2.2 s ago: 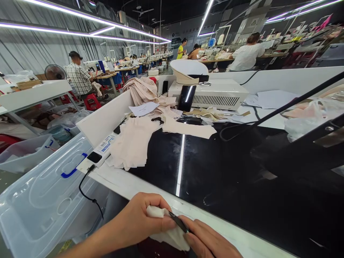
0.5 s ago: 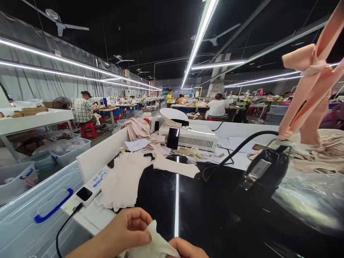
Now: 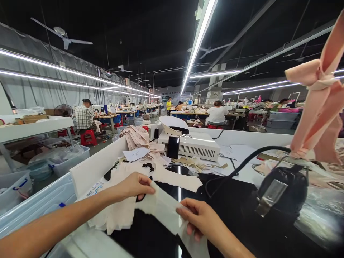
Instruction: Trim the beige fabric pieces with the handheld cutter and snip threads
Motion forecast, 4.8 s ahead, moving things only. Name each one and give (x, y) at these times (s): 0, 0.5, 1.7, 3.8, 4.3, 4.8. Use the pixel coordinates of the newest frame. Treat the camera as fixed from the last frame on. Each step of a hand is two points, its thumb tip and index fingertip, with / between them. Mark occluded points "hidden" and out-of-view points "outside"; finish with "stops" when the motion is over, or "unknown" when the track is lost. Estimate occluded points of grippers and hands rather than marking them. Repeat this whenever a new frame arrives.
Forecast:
beige fabric piece: (166, 209) (171, 177) stops
beige fabric piece: (119, 204) (119, 204) (120, 195) (162, 248) outside (166, 206)
left hand: (160, 192)/(151, 193) (162, 174)/(160, 172) (131, 173)/(127, 173) (175, 227)/(165, 230) (183, 257)/outside (150, 199)/(152, 208)
right hand: (171, 204)/(177, 213) (184, 181)/(178, 181) (182, 184)/(171, 183) unknown

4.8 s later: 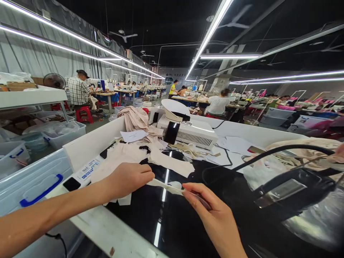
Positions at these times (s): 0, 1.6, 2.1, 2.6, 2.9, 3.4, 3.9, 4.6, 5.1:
beige fabric piece: (161, 186) (169, 233) (170, 241) (172, 248) (172, 250) (170, 247) (169, 249) stops
black handheld electric cutter: (290, 195) (290, 195) (259, 172) (229, 175) (226, 176) stops
teal thread snips: (201, 201) hidden hidden outside stops
left hand: (146, 178)/(147, 185) (163, 226)/(165, 230) (171, 226)/(174, 222) (173, 227)/(176, 227) (173, 228)/(175, 229) (174, 224)/(178, 226) (174, 228)/(178, 227) (174, 227)/(177, 225) (171, 226)/(175, 225)

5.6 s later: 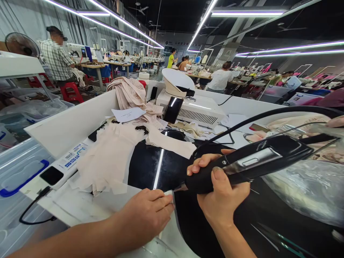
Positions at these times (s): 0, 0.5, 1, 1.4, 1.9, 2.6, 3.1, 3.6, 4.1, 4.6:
beige fabric piece: (167, 229) (166, 229) (167, 230) (167, 231) (166, 231) (150, 200) (140, 190) stops
black handheld electric cutter: (249, 163) (247, 163) (245, 165) (245, 164) (238, 166) (307, 201) (278, 199) (284, 197) (284, 198) (277, 199)
left hand: (169, 208)/(173, 206) (169, 208)/(173, 205) (172, 209)/(174, 206) (171, 210)/(173, 206) (169, 208)/(172, 205) (150, 189)/(158, 182) (175, 237)/(176, 221) (174, 230)/(173, 213) stops
right hand: (210, 160)/(223, 152) (205, 161)/(220, 154) (203, 160)/(219, 154) (204, 161)/(219, 154) (199, 162)/(214, 155) (248, 191)/(262, 178) (226, 191)/(241, 179) (231, 192)/(244, 177) (231, 193)/(243, 178) (227, 192)/(240, 178)

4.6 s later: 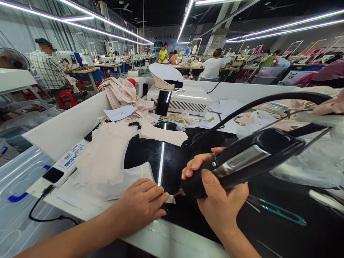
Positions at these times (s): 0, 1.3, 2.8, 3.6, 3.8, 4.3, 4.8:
beige fabric piece: (135, 178) (141, 178) (141, 179) (140, 177) (142, 176) (154, 185) (145, 196)
black handheld electric cutter: (240, 162) (249, 178) (250, 173) (248, 175) (249, 167) (237, 143) (214, 144)
left hand: (171, 209)/(169, 196) (164, 209)/(165, 198) (165, 210)/(168, 201) (163, 208)/(166, 199) (155, 202)/(160, 194) (149, 201)/(152, 205) (159, 194)/(168, 178)
right hand: (201, 163)/(213, 152) (214, 170)/(227, 157) (204, 167)/(218, 157) (202, 168)/(218, 159) (203, 166)/(221, 156) (196, 146)/(214, 144) (188, 142)/(199, 145)

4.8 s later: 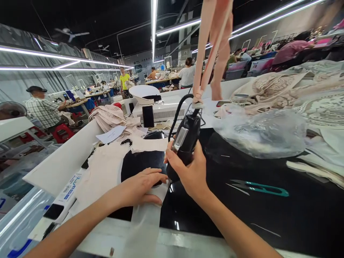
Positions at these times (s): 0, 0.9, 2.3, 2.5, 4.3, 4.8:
beige fabric piece: (148, 211) (146, 214) (159, 202) (159, 196) (150, 210) (152, 212)
black handheld electric cutter: (184, 143) (181, 148) (185, 156) (185, 151) (201, 151) (169, 138)
left hand: (161, 205)/(166, 186) (159, 210)/(165, 192) (159, 203)/(157, 196) (160, 209)/(156, 207) (152, 189)/(156, 188) (153, 192)/(157, 191)
right hand: (165, 147)/(175, 147) (163, 152)/(174, 152) (162, 160)/(173, 151) (159, 157)/(171, 147) (173, 151)/(187, 142) (149, 141)/(163, 138)

